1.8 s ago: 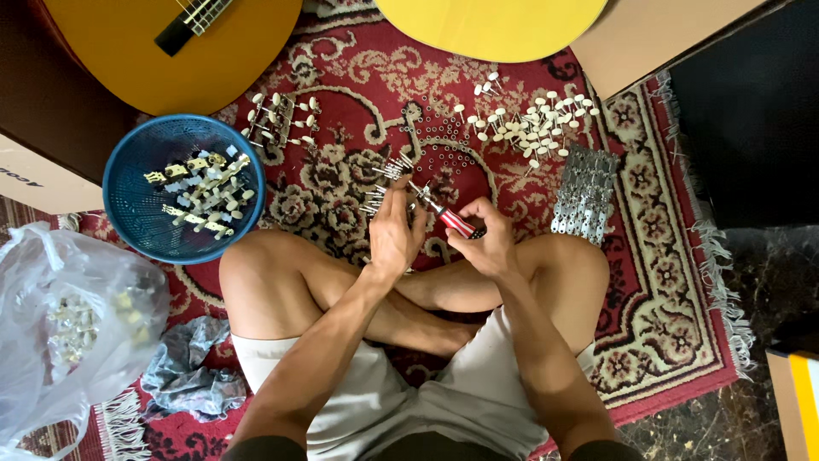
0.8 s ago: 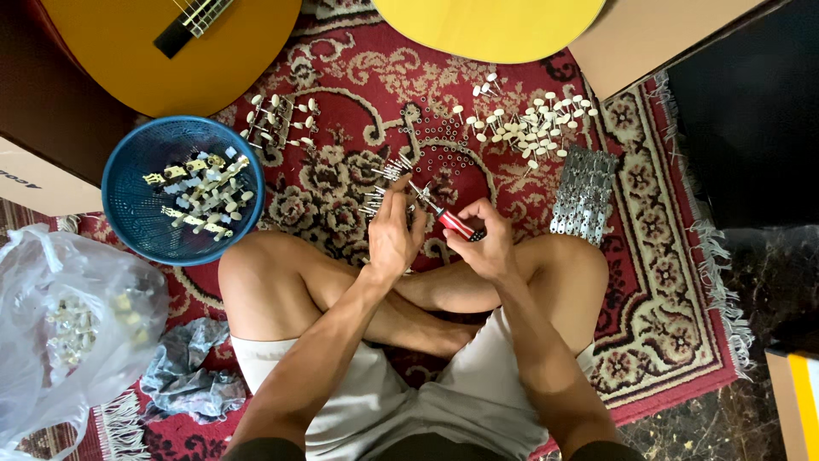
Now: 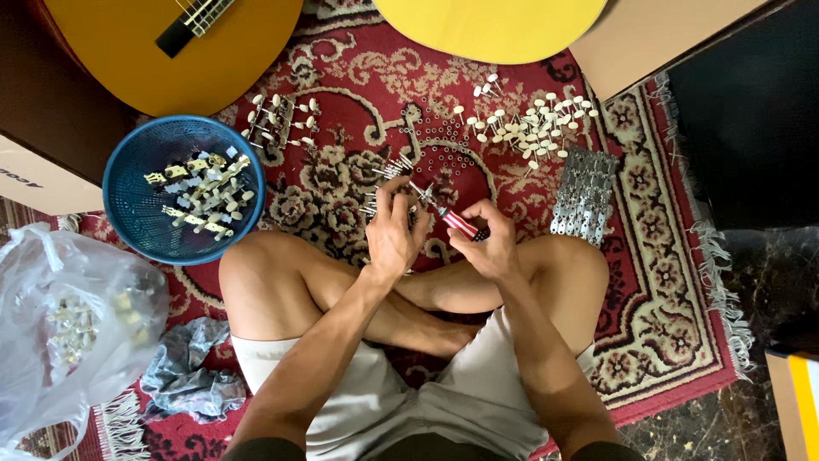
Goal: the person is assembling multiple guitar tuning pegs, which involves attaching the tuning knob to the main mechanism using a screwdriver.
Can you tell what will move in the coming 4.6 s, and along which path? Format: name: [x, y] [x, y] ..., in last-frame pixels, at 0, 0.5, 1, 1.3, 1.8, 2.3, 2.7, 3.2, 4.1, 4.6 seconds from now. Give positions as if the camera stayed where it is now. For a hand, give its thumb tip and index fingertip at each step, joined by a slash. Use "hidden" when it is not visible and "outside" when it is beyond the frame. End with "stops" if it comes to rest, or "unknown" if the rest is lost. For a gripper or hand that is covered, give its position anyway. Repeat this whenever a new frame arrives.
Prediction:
right hand: [452, 230]/[462, 216] [451, 228]/[458, 218] [450, 235]/[461, 219] [450, 232]/[458, 221] [454, 228]/[464, 215] [450, 230]/[458, 222] [449, 233]/[458, 219] [449, 236]/[459, 223] [452, 231]/[454, 217] [447, 223]/[438, 205]

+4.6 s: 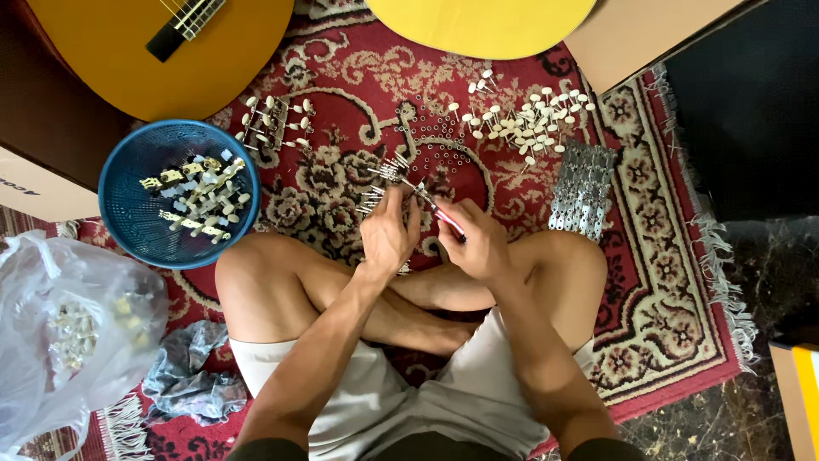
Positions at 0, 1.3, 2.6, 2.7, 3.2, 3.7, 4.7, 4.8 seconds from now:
stars-and-stripes screwdriver: [448, 219] [450, 222] [450, 220] [452, 213] [469, 211] [459, 217] [490, 221] [490, 221]
metal tuner mounting plate: [417, 192] [419, 194] [419, 197] [418, 191] [342, 170] [350, 169] [397, 190] [397, 191]
left hand: [414, 202]/[412, 194] [416, 200]/[419, 183] [414, 206]/[424, 185] [414, 196]/[421, 179] [338, 167]/[338, 153] [350, 169]/[352, 160] [400, 202]/[399, 186] [399, 198]/[404, 188]
right hand: [441, 222]/[432, 204] [437, 222]/[428, 202] [435, 221]/[428, 202] [436, 216]/[436, 194] [466, 219]/[463, 207] [451, 214]/[456, 199] [504, 179]/[510, 172] [485, 180]/[488, 173]

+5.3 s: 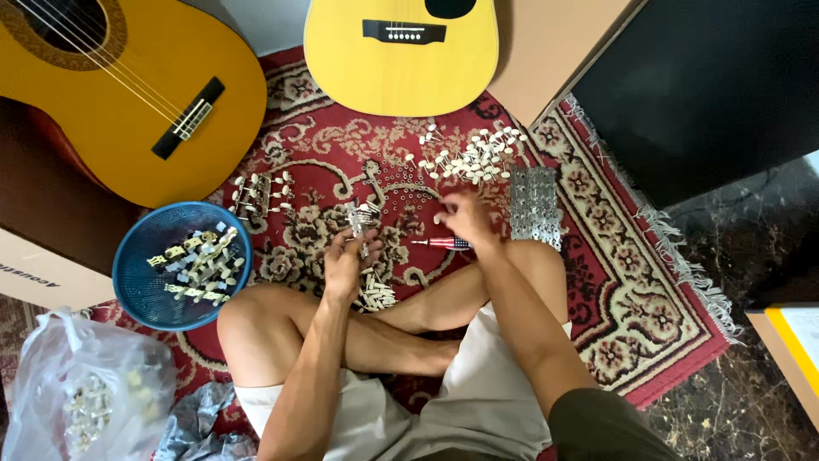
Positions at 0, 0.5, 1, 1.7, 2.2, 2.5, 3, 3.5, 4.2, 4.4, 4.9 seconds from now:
metal tuner mounting plate: [357, 228] [377, 232] [385, 233] [393, 230] [387, 223] [383, 223] [384, 224] [326, 209] [334, 214] [339, 211] [359, 218]
cream tuning knob with shaft: [444, 207] [417, 215] [402, 230] [400, 231] [389, 227] [391, 230] [392, 230] [338, 211] [343, 209] [350, 209] [364, 213]
left hand: [360, 235]/[361, 229] [379, 229]/[381, 226] [387, 238]/[386, 233] [396, 241]/[400, 240] [383, 232]/[392, 230] [377, 232]/[389, 234] [377, 232]/[388, 239] [323, 218]/[332, 222] [337, 220]/[341, 218] [344, 217]/[351, 217] [356, 219]/[363, 222]
right hand: [438, 218]/[439, 206] [421, 220]/[411, 204] [395, 233]/[392, 225] [402, 232]/[396, 229] [391, 229]/[388, 224] [389, 231]/[395, 230] [389, 231]/[395, 234] [398, 237]/[397, 234] [371, 257]/[373, 250] [373, 257]/[378, 248] [398, 237]/[390, 216]

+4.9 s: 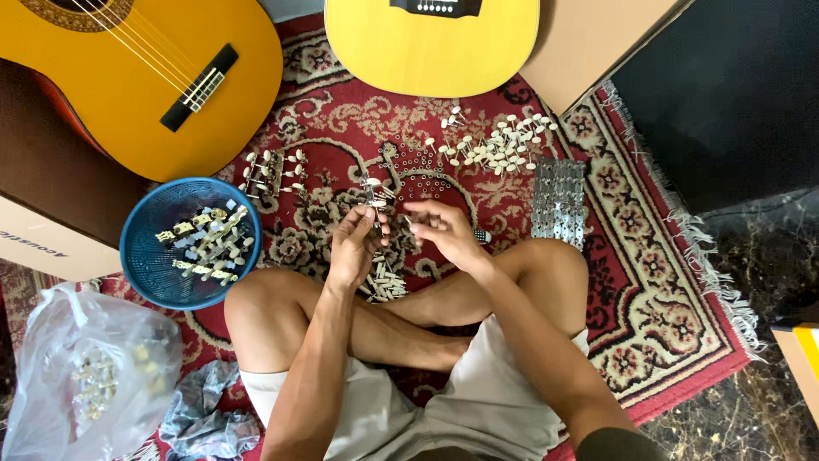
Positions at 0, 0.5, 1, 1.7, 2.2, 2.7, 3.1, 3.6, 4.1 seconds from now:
metal tuner mounting plate: [374, 209] [395, 216] [397, 219] [410, 227] [408, 227] [391, 225] [378, 219] stops
cream tuning knob with shaft: [379, 204] [402, 213] [405, 216] [420, 227] [419, 225] [403, 221] [388, 212] [392, 212] [394, 216]
left hand: [370, 209]/[377, 212] [393, 227]/[396, 221] [395, 226]/[400, 221] [414, 238]/[411, 233] [415, 236]/[411, 230] [399, 230]/[394, 230] [382, 222]/[378, 223] [384, 223]/[380, 224] [388, 229]/[384, 229]
right hand: [413, 230]/[406, 207] [420, 230]/[415, 221] [420, 234]/[421, 219] [420, 231]/[415, 227] [415, 236]/[412, 226] [425, 222]/[425, 207] [438, 197]/[439, 193] [439, 211]/[440, 201] [439, 209]/[439, 201]

